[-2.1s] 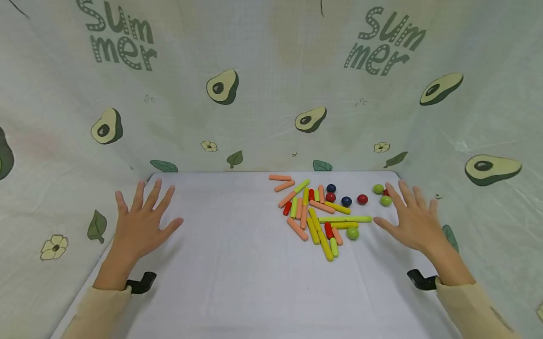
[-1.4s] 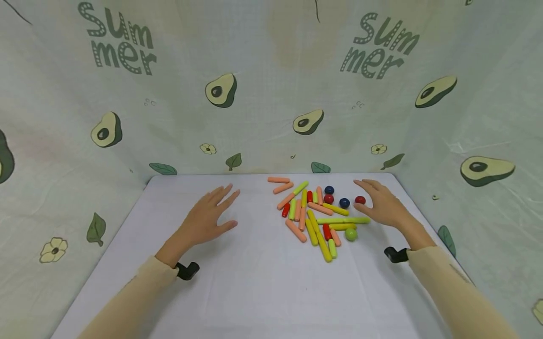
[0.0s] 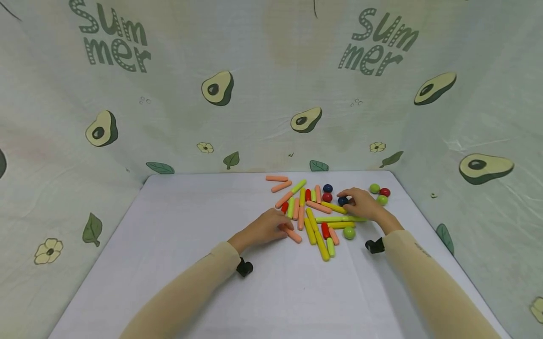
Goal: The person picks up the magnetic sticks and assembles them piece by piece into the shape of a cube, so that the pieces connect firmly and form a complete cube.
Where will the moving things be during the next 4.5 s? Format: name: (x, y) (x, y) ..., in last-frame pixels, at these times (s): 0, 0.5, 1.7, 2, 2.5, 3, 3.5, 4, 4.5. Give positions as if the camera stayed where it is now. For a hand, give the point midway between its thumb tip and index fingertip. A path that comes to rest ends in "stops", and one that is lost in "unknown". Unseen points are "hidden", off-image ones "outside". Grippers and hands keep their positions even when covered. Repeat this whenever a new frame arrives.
pink magnetic stick: (292, 234) (287, 234) (270, 233) (271, 234) (270, 233) (267, 235) (261, 243) (256, 248) (259, 249)
blue magnetic ball: (343, 201) (344, 200) (297, 232) (292, 234) (287, 232) (282, 230) (276, 228) (271, 231) (268, 229)
left hand: (293, 237) (287, 237) (270, 237) (270, 238) (269, 236) (266, 240) (266, 238) (269, 232) (268, 231)
right hand: (344, 203) (345, 202) (297, 234) (291, 236) (287, 235) (285, 232) (280, 231) (273, 233) (292, 224)

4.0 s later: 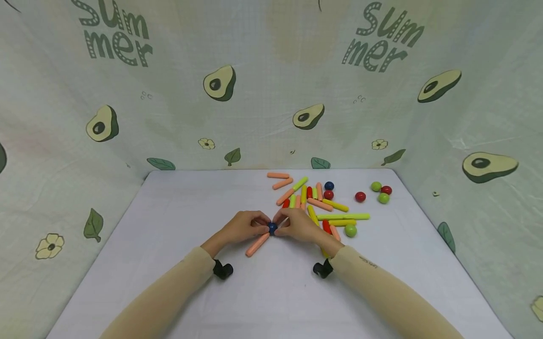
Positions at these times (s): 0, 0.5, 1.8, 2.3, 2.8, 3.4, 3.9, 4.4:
blue magnetic ball: (272, 228) (269, 226) (265, 226) (264, 227) (263, 227) (263, 227) (260, 228) (253, 226)
yellow magnetic stick: (324, 251) (324, 251) (326, 243) (310, 232) (285, 227) (279, 228) (276, 228) (270, 227)
right hand: (275, 230) (294, 221) (320, 237) (306, 233) (281, 230) (274, 231) (281, 230) (273, 230)

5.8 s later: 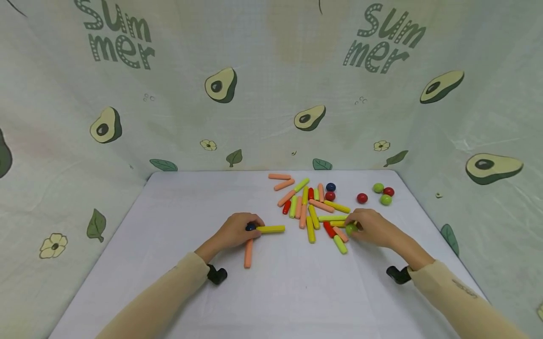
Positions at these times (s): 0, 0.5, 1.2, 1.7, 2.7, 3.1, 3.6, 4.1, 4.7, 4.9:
pink magnetic stick: (249, 252) (249, 252) (249, 252) (249, 255) (265, 265) (265, 271) stops
blue magnetic ball: (251, 227) (252, 227) (251, 227) (250, 227) (249, 248) (247, 256) (246, 261) stops
yellow magnetic stick: (271, 229) (271, 229) (271, 230) (270, 230) (265, 232) (259, 239) (257, 242) (253, 241) stops
green magnetic ball: (350, 229) (311, 224) (290, 229) (288, 228) (276, 220) (270, 223) (266, 225) (259, 223) stops
right hand: (350, 233) (311, 227) (289, 231) (287, 230) (279, 222) (273, 225) (278, 225) (306, 230) (315, 232) (315, 229)

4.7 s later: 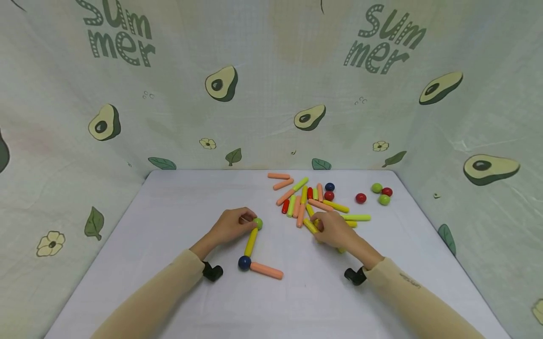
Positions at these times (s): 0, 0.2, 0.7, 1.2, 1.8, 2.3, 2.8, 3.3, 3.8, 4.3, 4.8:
yellow magnetic stick: (311, 228) (312, 225) (288, 225) (274, 226) stops
red magnetic ball: (361, 199) (361, 199) (361, 199) (361, 199) (361, 199) (361, 199) (362, 199) (362, 199) (342, 194) (303, 222) (290, 226)
right hand: (315, 231) (314, 228) (292, 227) (277, 228) (275, 227) (276, 227) (335, 202) (366, 200) (343, 197) (303, 224) (290, 229)

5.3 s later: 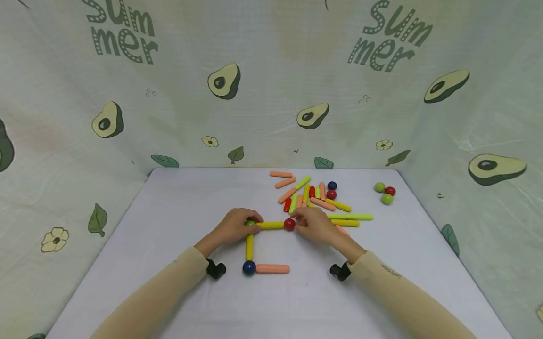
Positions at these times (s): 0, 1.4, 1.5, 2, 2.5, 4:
pink magnetic stick: hidden (305, 215) (305, 217) (302, 223) (302, 236) (294, 237)
right hand: (295, 225) (305, 215) (304, 214) (305, 225) (306, 240) (294, 237)

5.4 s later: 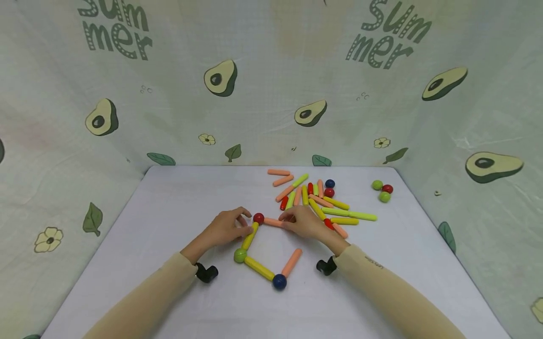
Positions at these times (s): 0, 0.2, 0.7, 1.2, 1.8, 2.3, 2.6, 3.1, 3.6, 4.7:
pink magnetic stick: (292, 263) (292, 263) (291, 262) (290, 261) (290, 261) (290, 261) (290, 261) (290, 261) (289, 261) (287, 242)
blue magnetic ball: (280, 282) (280, 282) (281, 283) (282, 283) (282, 283) (282, 283) (282, 283) (282, 283) (282, 283) (287, 260)
green magnetic ball: (384, 197) (384, 197) (384, 197) (384, 197) (383, 199) (325, 211) (298, 225) (290, 223) stops
left hand: (254, 227) (261, 221) (268, 227) (262, 229) (262, 228) (262, 229) (263, 228) stops
right hand: (281, 225) (281, 225) (281, 226) (343, 199) (386, 200) (326, 213) (298, 227) (290, 226) (295, 250) (287, 235)

